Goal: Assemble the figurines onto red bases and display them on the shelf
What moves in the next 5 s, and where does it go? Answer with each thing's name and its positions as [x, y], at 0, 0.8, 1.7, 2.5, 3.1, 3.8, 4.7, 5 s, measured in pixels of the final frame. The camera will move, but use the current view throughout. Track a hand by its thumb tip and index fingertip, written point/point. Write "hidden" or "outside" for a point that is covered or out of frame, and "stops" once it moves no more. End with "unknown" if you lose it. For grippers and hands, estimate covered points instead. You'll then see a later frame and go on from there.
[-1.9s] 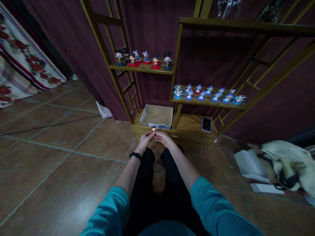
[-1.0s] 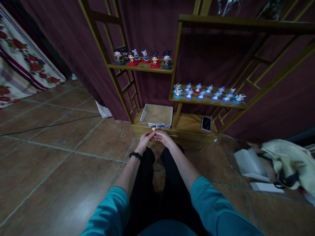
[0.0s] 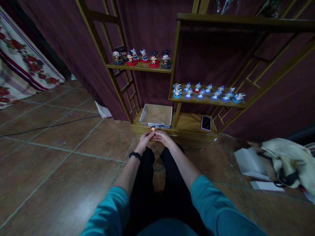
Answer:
left hand: [154, 133]/[155, 134] [154, 133]/[155, 133] [154, 134]/[154, 132] [156, 136]/[155, 130] [156, 139]/[154, 130] [153, 140]/[154, 130] [153, 135]/[155, 133] [153, 135]/[154, 135]

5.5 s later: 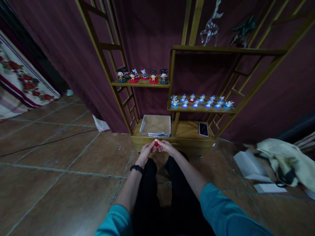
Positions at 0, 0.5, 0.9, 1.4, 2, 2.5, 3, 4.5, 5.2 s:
left hand: [155, 143]/[156, 146] [154, 142]/[156, 148] [156, 146]/[156, 141] [157, 146]/[156, 144] [158, 145]/[157, 142] [159, 145]/[157, 143] [161, 148]/[158, 142] stops
right hand: [158, 141]/[158, 145] [158, 143]/[159, 146] [161, 143]/[160, 146] [161, 141]/[162, 146] [160, 143]/[160, 142] [160, 145]/[159, 143] [160, 145]/[160, 142] stops

